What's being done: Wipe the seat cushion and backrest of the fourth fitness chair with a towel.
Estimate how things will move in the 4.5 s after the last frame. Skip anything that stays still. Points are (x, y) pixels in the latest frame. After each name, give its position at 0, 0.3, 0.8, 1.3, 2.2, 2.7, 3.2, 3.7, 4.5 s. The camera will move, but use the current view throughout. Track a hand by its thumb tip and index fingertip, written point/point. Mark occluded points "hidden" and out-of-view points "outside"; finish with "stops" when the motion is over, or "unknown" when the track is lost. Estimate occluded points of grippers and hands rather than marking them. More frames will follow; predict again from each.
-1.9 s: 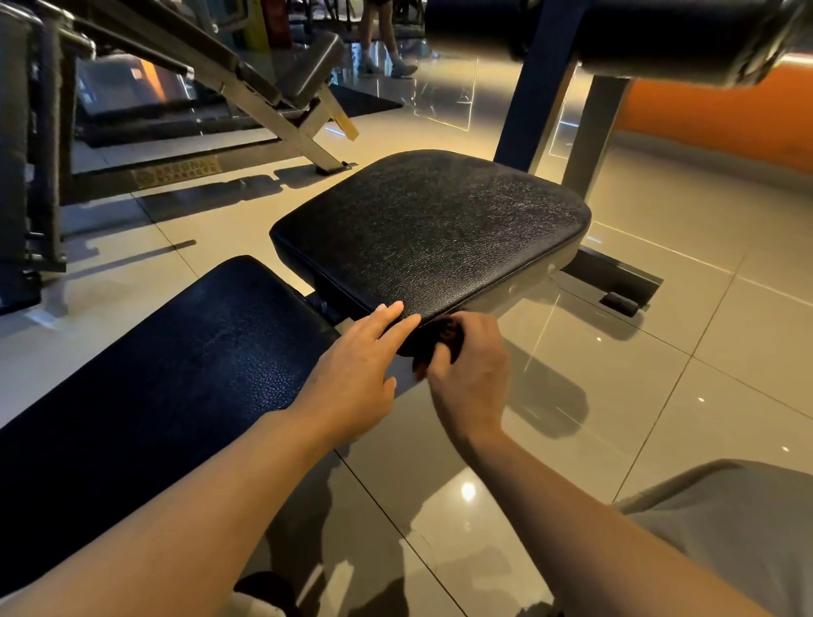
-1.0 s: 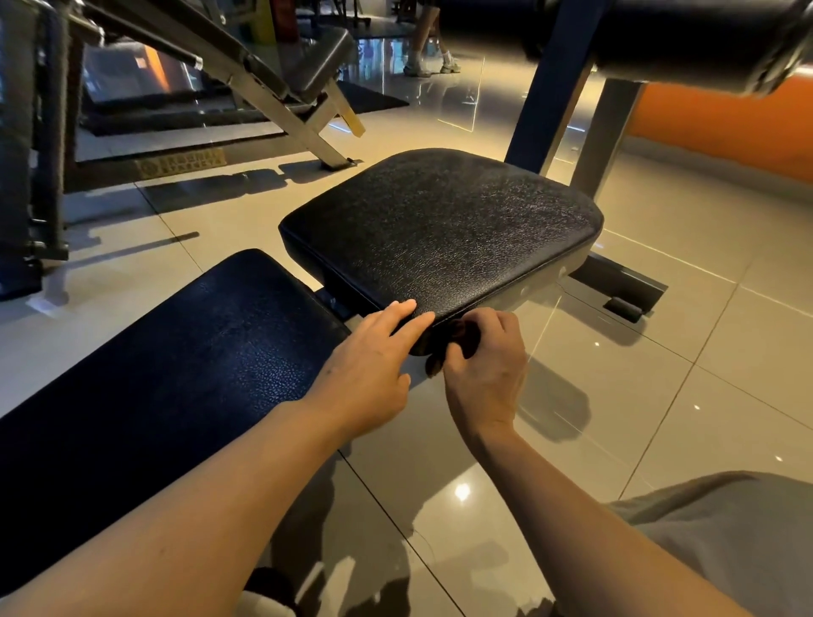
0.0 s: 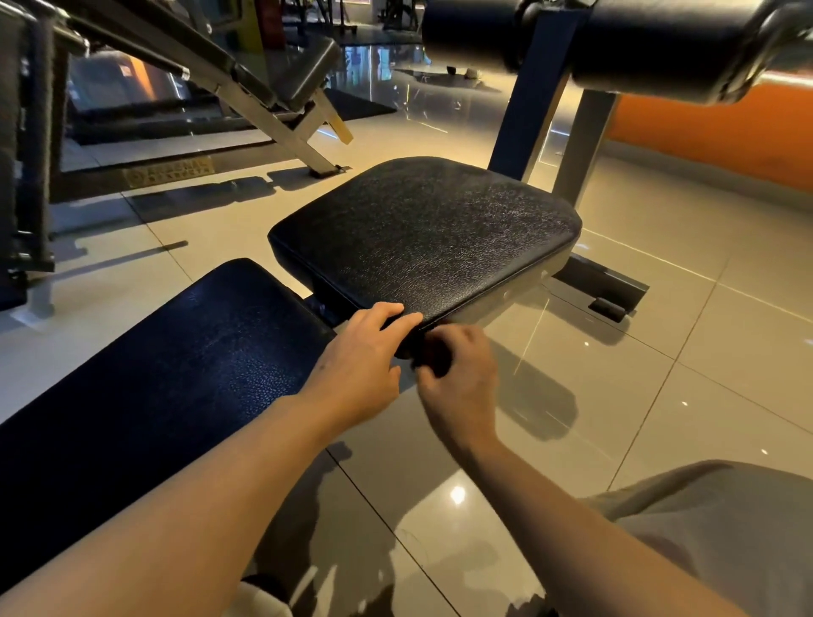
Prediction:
small reddish-brown towel: (434, 354) (483, 325) (530, 292) (516, 303) (514, 302) (523, 298) (534, 296) (545, 287) (495, 319)
left hand: (401, 358)/(419, 301) (416, 339)/(434, 302) (455, 303)/(469, 273) (455, 319)/(480, 278) (463, 339)/(481, 277) (455, 340)/(481, 280) (458, 332)/(479, 279) (456, 333)/(480, 278) (464, 330)/(478, 279)
right hand: (426, 363)/(424, 337) (480, 333)/(489, 311) (521, 301)/(532, 277) (502, 312)/(504, 290) (498, 310)/(508, 285) (510, 298)/(522, 277) (521, 296)/(534, 277) (529, 287)/(546, 265) (480, 331)/(481, 304)

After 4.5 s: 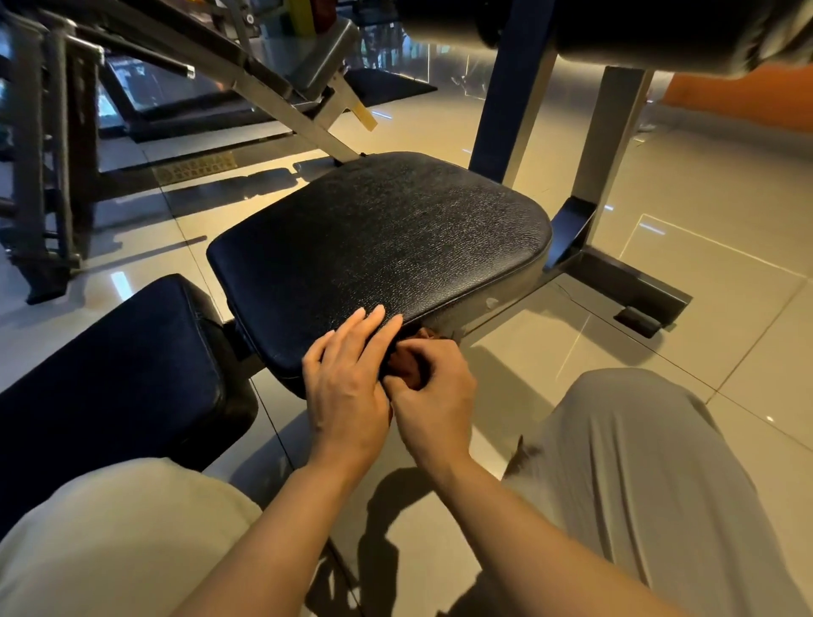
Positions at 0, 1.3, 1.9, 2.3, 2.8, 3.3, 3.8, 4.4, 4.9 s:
small reddish-brown towel: (408, 363) (523, 308) (504, 306) (483, 305) (495, 308) (493, 310) (495, 316) (515, 303) (516, 296)
left hand: (369, 374)/(390, 313) (423, 348)/(445, 290) (429, 364)/(447, 294) (433, 363)/(445, 295) (434, 359)/(446, 293) (434, 366)/(448, 294) stops
right hand: (390, 376)/(391, 345) (509, 307)/(527, 288) (493, 302)/(505, 289) (476, 314)/(478, 299) (492, 305)/(503, 288) (480, 306)/(491, 292) (483, 316)/(492, 298) (488, 311)/(502, 288) (503, 303)/(509, 279)

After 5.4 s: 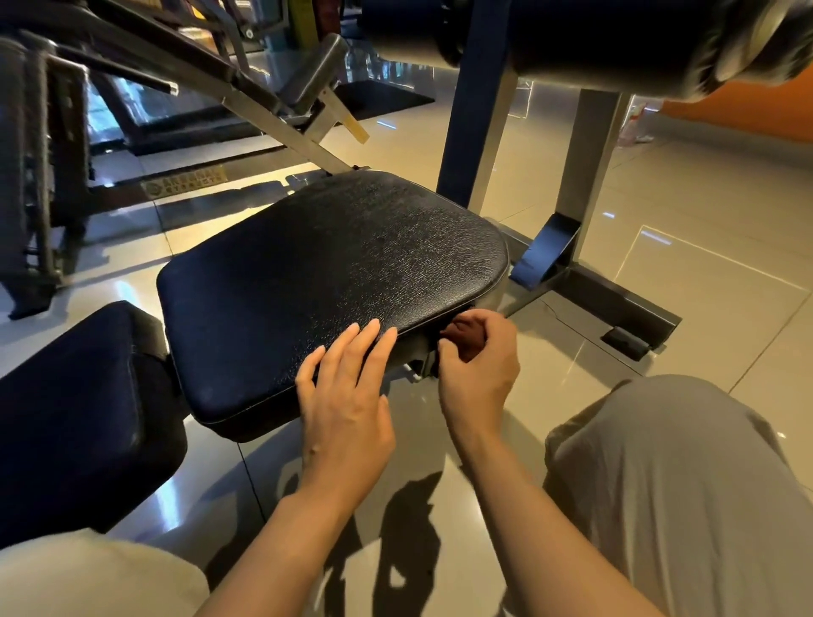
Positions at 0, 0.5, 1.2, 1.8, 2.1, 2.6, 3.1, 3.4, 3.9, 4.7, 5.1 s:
small reddish-brown towel: (464, 336) (504, 305) (467, 333) (467, 330) (490, 316) (479, 336) (521, 304) (521, 287) (512, 313) (534, 290) (515, 316)
left hand: (378, 403)/(390, 329) (386, 400)/(390, 328) (395, 389)/(388, 320) (402, 392)/(389, 322) (403, 392)/(392, 320) (470, 339)/(466, 271) (466, 326)/(465, 270) (475, 318)/(474, 267) (479, 326)/(479, 266) stops
right hand: (444, 343)/(458, 316) (479, 318)/(511, 282) (435, 352)/(465, 308) (452, 346)/(475, 307) (472, 326)/(499, 292) (471, 351)/(476, 318) (514, 313)/(521, 295) (502, 322)/(518, 249) (509, 346)/(506, 275) (512, 322)/(523, 255) (504, 341)/(497, 291)

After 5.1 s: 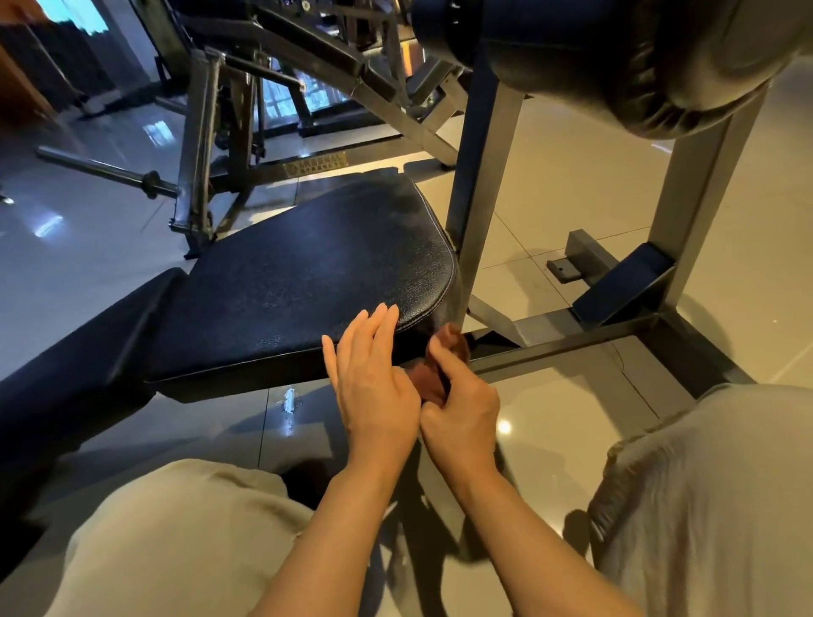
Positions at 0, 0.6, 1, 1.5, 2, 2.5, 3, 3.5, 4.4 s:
small reddish-brown towel: (436, 366) (454, 336) (453, 322) (449, 324) (452, 326) (460, 330) (448, 330) (454, 326) (473, 321)
left hand: (383, 369)/(390, 305) (387, 371)/(392, 305) (389, 369)/(390, 306) (391, 370)/(392, 307) (389, 370)/(392, 306) (392, 374)/(395, 308) (392, 373)/(395, 307) (395, 371)/(393, 307) (402, 370)/(397, 307)
right hand: (414, 389)/(421, 335) (448, 344)/(446, 332) (438, 329)/(462, 288) (435, 316)/(447, 299) (447, 325)/(446, 308) (460, 329)/(470, 304) (448, 325)/(454, 310) (458, 313)/(462, 301) (467, 327)/(480, 297)

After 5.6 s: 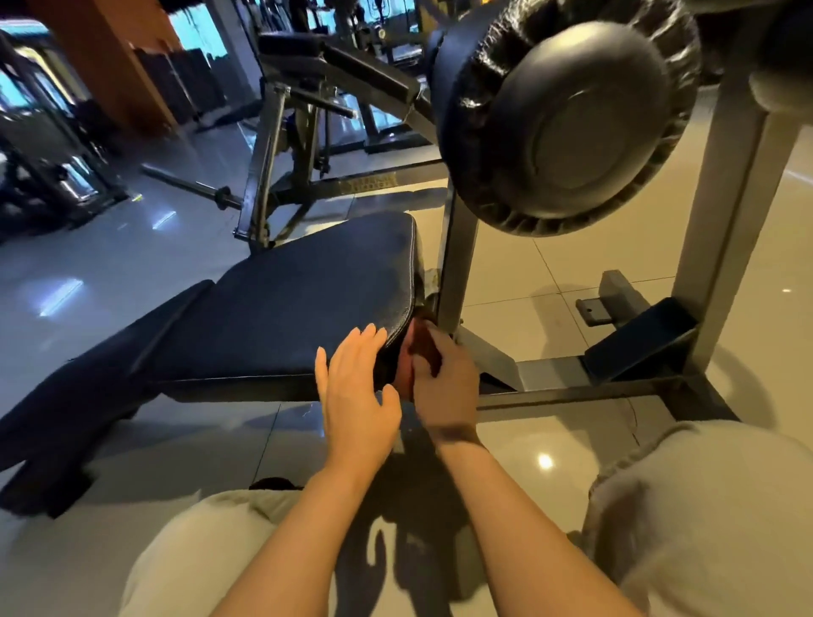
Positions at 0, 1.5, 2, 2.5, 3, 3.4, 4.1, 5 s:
small reddish-brown towel: (415, 352) (428, 325) (423, 345) (429, 345) (429, 326) (428, 328) (428, 323) (431, 330)
left hand: (384, 385)/(383, 328) (407, 377)/(382, 317) (411, 371)/(382, 318) (412, 379)/(383, 321) (411, 380)/(382, 318) (411, 385)/(383, 320) (409, 391)/(381, 321) (417, 386)/(384, 322)
right hand: (417, 355)/(424, 326) (427, 330)/(426, 306) (430, 344)/(430, 315) (439, 326)/(441, 298) (431, 309)/(431, 290) (432, 307)/(427, 292) (430, 308)/(428, 288) (437, 319)/(430, 300)

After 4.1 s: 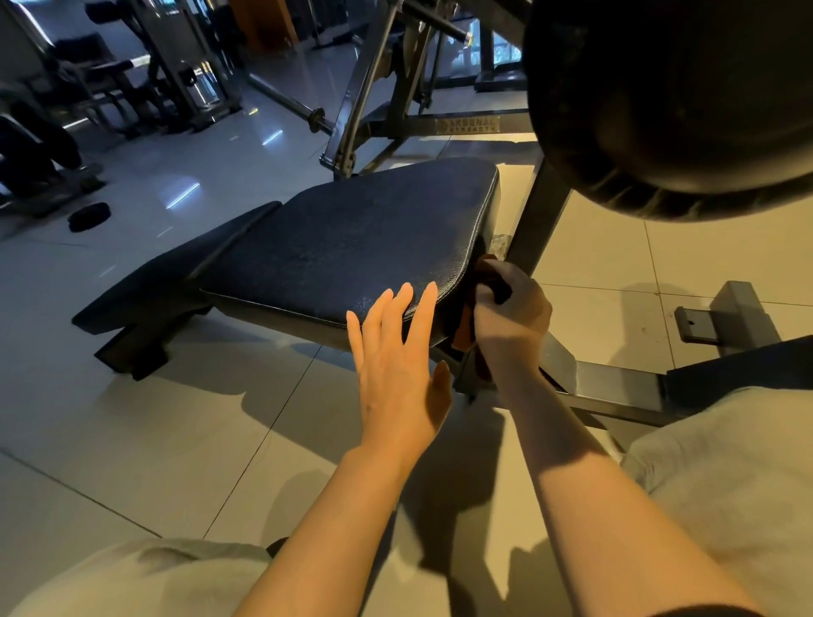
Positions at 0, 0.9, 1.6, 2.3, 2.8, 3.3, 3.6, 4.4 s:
small reddish-brown towel: (479, 298) (480, 306) (451, 241) (452, 322) (472, 285) (454, 338) (436, 332) (463, 371)
left hand: (438, 366)/(423, 284) (447, 364)/(425, 286) (439, 301)/(422, 266) (429, 347)/(406, 281) (433, 350)/(402, 284) (356, 365)/(334, 306) (366, 366)/(336, 302) (378, 373)/(366, 301)
right hand: (485, 281)/(490, 257) (490, 296)/(489, 271) (437, 243)/(447, 209) (442, 332)/(452, 298) (459, 291)/(482, 251) (440, 336)/(460, 303) (420, 337)/(431, 309) (455, 375)/(460, 351)

